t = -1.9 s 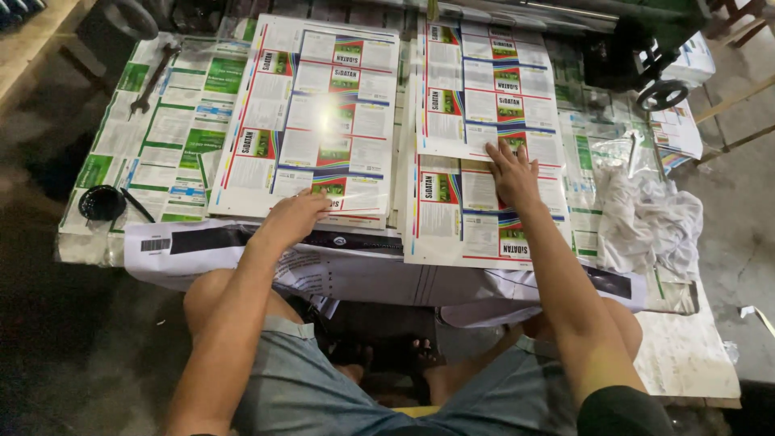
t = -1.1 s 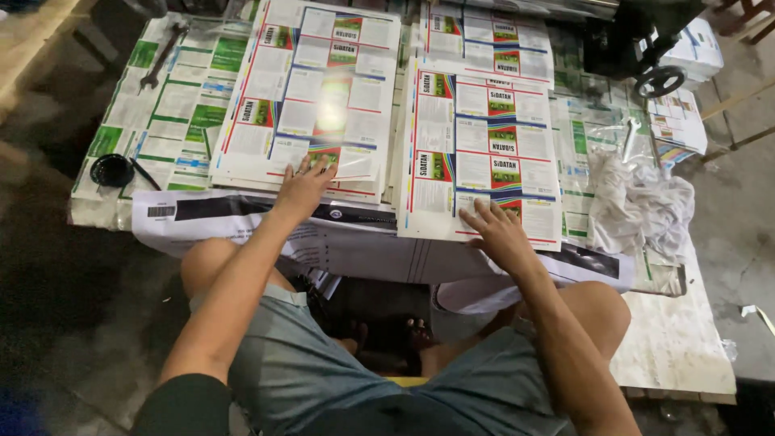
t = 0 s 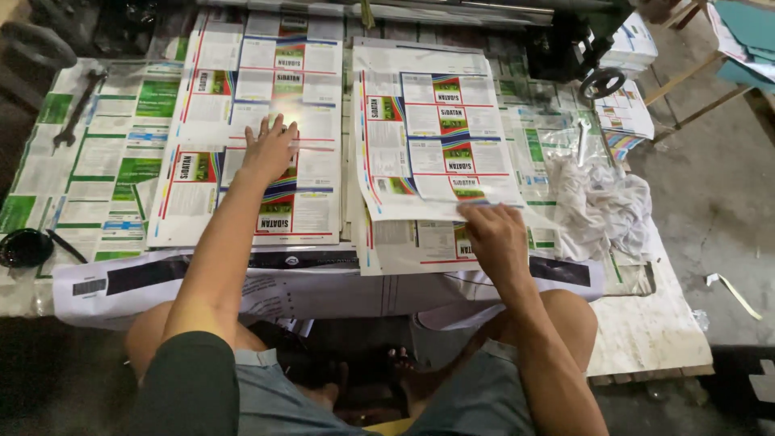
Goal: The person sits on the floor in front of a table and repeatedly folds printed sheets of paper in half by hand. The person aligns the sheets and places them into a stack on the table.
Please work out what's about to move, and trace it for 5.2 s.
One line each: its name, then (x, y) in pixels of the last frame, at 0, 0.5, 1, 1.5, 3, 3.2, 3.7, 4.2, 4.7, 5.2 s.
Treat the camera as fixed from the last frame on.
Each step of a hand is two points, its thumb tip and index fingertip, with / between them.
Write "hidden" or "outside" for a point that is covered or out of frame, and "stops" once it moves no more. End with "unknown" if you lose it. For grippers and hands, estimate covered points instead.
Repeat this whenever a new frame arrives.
printed label sheet: (266, 68) (264, 36) (264, 36) hidden hidden hidden hidden hidden hidden hidden
printed label sheet: (436, 136) (444, 133) (439, 99) (443, 76) (427, 44) hidden hidden hidden hidden hidden
printed label sheet: (252, 191) (252, 191) (268, 136) (273, 121) (269, 81) (266, 77) (267, 39) (267, 39) hidden hidden
printed label sheet: (430, 248) (430, 248) (430, 248) (430, 248) (442, 163) (429, 145) (452, 168) (444, 119) (429, 78) (440, 49)
printed label sheet: hidden hidden hidden hidden (248, 194) (248, 194) (248, 194) (242, 166) (231, 136) (235, 136)
left hand: (298, 153)/(297, 128) (298, 251)/(296, 201) (297, 229)/(295, 223) (295, 212)/(289, 214) (303, 160)/(304, 144) (303, 157)/(301, 132) (295, 252)/(294, 208) (287, 230)/(285, 230) (294, 229)/(284, 224) (280, 212)/(282, 196)
right hand: (464, 230)/(459, 216) (460, 234)/(447, 211) (451, 186)/(448, 164) (449, 153)/(448, 131) (450, 264)/(449, 252) (461, 235)/(458, 223) (450, 252)/(444, 229) (449, 194)/(443, 173) (442, 152)/(440, 131) (443, 271)/(435, 230)

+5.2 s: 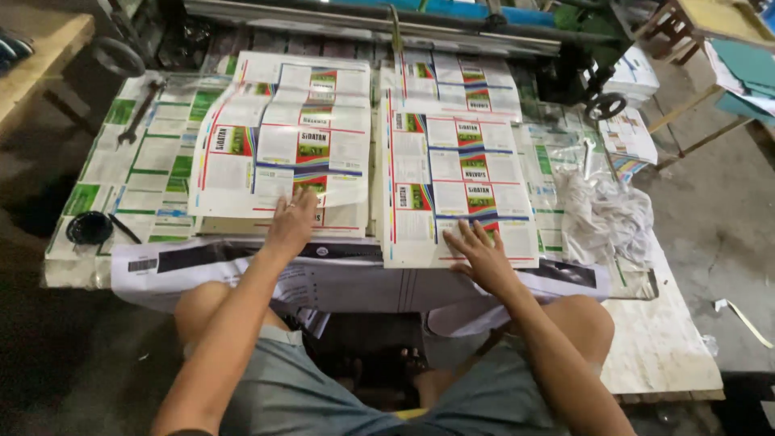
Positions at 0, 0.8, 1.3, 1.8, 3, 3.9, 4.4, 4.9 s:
printed label sheet: (288, 133) (308, 107) (304, 94) (309, 72) hidden hidden hidden hidden
printed label sheet: (460, 179) (471, 163) (448, 143) (466, 152) (468, 102) (484, 74) (484, 74) hidden
printed label sheet: hidden (292, 187) (292, 187) (292, 187) (307, 126) (332, 138) (329, 117) (294, 92)
printed label sheet: hidden hidden (438, 249) (438, 249) (438, 249) (502, 192) (494, 167) (438, 161)
left hand: (308, 212)/(311, 198) (310, 188)/(327, 171) (319, 170)/(326, 149) (323, 249)/(319, 206) (319, 223)/(324, 208) (333, 217)/(341, 202) (338, 182)/(346, 166) (328, 207)/(329, 182)
right hand: (453, 272)/(446, 234) (460, 251)/(465, 253) (465, 244)/(468, 243) (472, 238)/(464, 226) (470, 171)/(462, 156) (484, 271)/(479, 268) (475, 270)/(484, 265) (477, 235)/(480, 230)

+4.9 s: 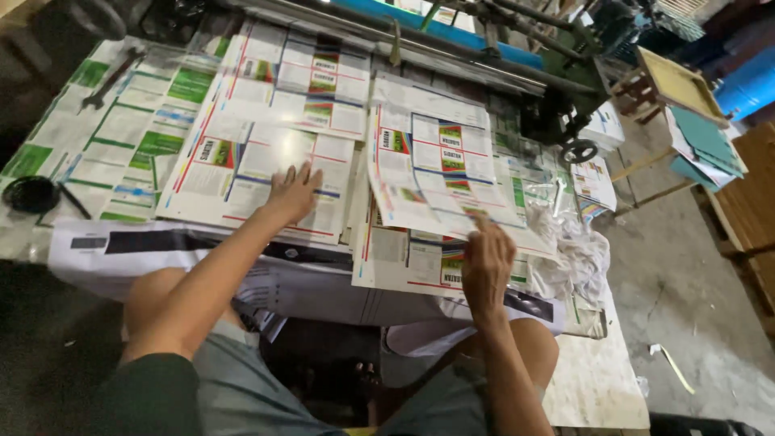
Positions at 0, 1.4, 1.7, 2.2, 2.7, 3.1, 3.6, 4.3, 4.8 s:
printed label sheet: (446, 170) (467, 129) (488, 109) (488, 109) (488, 109) hidden hidden hidden hidden
printed label sheet: (260, 172) (311, 140) (318, 131) (318, 138) (340, 117) (335, 92) (341, 71) (341, 71) hidden
printed label sheet: (418, 260) (418, 260) (418, 260) (460, 208) (470, 192) (471, 173) (467, 187) (465, 140) (482, 121)
printed label sheet: hidden hidden hidden hidden (306, 192) (306, 192) (306, 192) (304, 144) (306, 144)
left hand: (315, 198)/(319, 174) (312, 233)/(318, 217) (310, 207)/(322, 185) (321, 220)/(330, 200) (329, 193)/(338, 175) (327, 171)/(336, 142) (310, 254)/(317, 218) (313, 230)/(307, 228) (317, 227)/(321, 204)
right hand: (464, 246)/(467, 242) (443, 193)/(442, 176) (427, 242)/(435, 209) (449, 287)/(444, 281) (456, 276)/(452, 261) (456, 259)/(453, 241) (440, 270)/(437, 247) (446, 206)/(443, 187) (428, 275)/(435, 234)

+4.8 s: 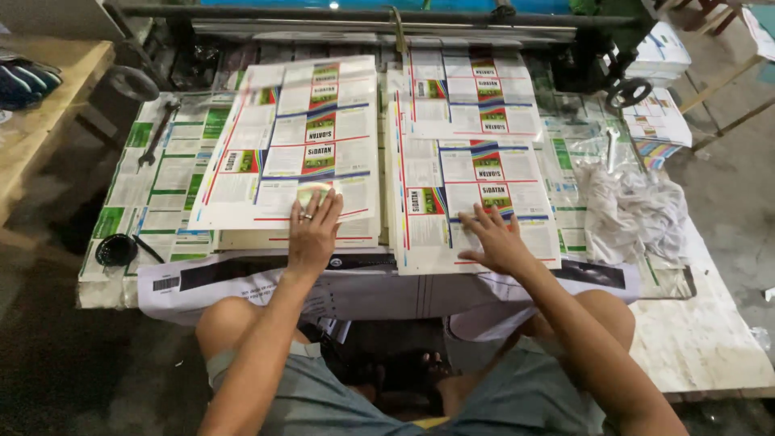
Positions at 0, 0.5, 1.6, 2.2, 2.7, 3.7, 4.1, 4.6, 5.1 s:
printed label sheet: (297, 143) (317, 148) (311, 89) (298, 70) (298, 70) hidden hidden hidden hidden
printed label sheet: (475, 200) (485, 180) (467, 147) (473, 153) (470, 111) (474, 67) (474, 67) hidden hidden
printed label sheet: hidden hidden (293, 190) (293, 190) (292, 150) (315, 146) (320, 122) (313, 90) (314, 58)
printed label sheet: hidden hidden (457, 249) (457, 249) (457, 249) (457, 249) (479, 185) (485, 151) (465, 149)
left hand: (338, 221)/(337, 197) (340, 222)/(346, 202) (335, 163)/(338, 135) (331, 256)/(328, 216) (323, 228)/(325, 221) (334, 224)/(343, 202) (340, 193)/(347, 176) (339, 163)/(341, 135) (334, 252)/(334, 213)
right hand: (460, 249)/(460, 207) (479, 266)/(474, 251) (477, 243)/(482, 237) (478, 239)/(470, 223) (478, 189)/(472, 171) (471, 272)/(460, 241) (472, 272)/(463, 246) (492, 217)/(494, 214) (470, 238)/(463, 213)

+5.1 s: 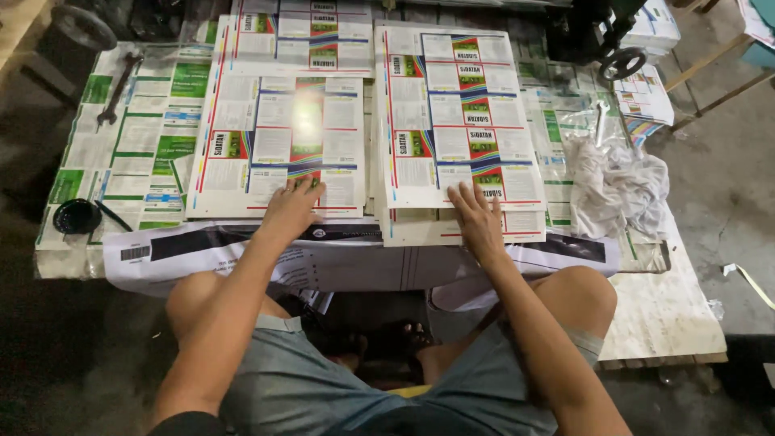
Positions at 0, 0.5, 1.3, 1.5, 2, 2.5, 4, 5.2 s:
printed label sheet: (455, 115) (450, 74) (503, 26) (503, 26) (503, 26) hidden hidden hidden
printed label sheet: (285, 139) (286, 113) (297, 105) (299, 88) (301, 73) (296, 49) hidden hidden
printed label sheet: (442, 226) (442, 226) (442, 226) (507, 153) (513, 124) (495, 120) (465, 62) hidden
printed label sheet: hidden hidden hidden hidden (289, 169) (289, 169) (285, 98) (305, 88)
printed label sheet: hidden hidden hidden hidden hidden (478, 169) (478, 169) (481, 147)
left hand: (321, 225)/(321, 186) (315, 201)/(318, 187) (327, 195)/(332, 170) (329, 179)/(333, 156) (328, 150)/(334, 130) (331, 155)/(326, 116) (311, 189)/(314, 162) (328, 156)/(333, 138)
right hand: (457, 213)/(451, 188) (455, 162)/(450, 143) (456, 247)/(452, 210) (465, 242)/(456, 223) (464, 237)/(475, 233) (477, 200)/(480, 196) (445, 199)/(445, 165) (467, 233)/(469, 232)

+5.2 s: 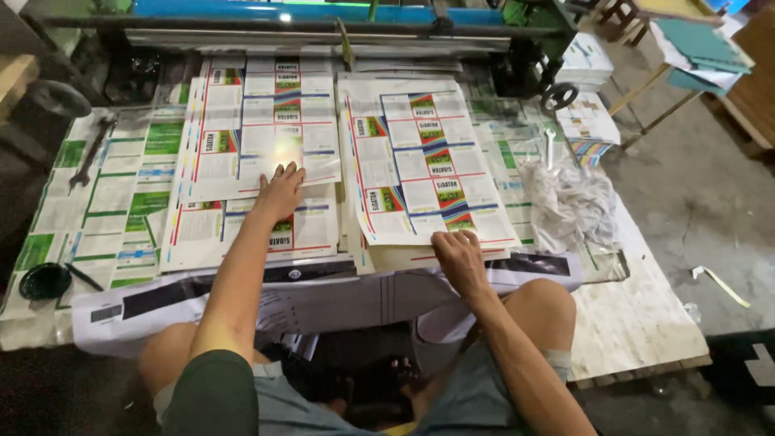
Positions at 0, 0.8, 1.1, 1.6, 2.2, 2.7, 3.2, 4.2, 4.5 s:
printed label sheet: (269, 127) (263, 80) (263, 80) hidden hidden hidden hidden hidden hidden
printed label sheet: (418, 160) (415, 148) (418, 123) (413, 105) (423, 76) (423, 76) hidden hidden hidden
printed label sheet: (245, 233) (245, 233) (254, 164) (250, 124) (267, 170) (290, 146) (285, 113) (251, 72) (251, 72)
printed label sheet: hidden (418, 238) (418, 238) (418, 238) (434, 190) (459, 177) (455, 135) (413, 122) (405, 106)
printed label sheet: hidden hidden hidden hidden hidden (248, 234) (248, 234) (259, 177) (253, 161)
left hand: (299, 189)/(302, 171) (298, 262)/(297, 222) (297, 247)/(296, 235) (295, 232)/(299, 212) (302, 239)/(307, 220) (304, 215)/(308, 199) (301, 182)/(309, 163) (292, 250)/(290, 236) (289, 248)/(291, 240)
right hand: (435, 245)/(437, 244) (431, 232)/(423, 210) (426, 199)/(421, 179) (417, 177)/(418, 155) (437, 253)/(430, 245) (430, 262)/(445, 255) (453, 221)/(452, 214) (424, 194)/(415, 178) (421, 173)/(412, 157)

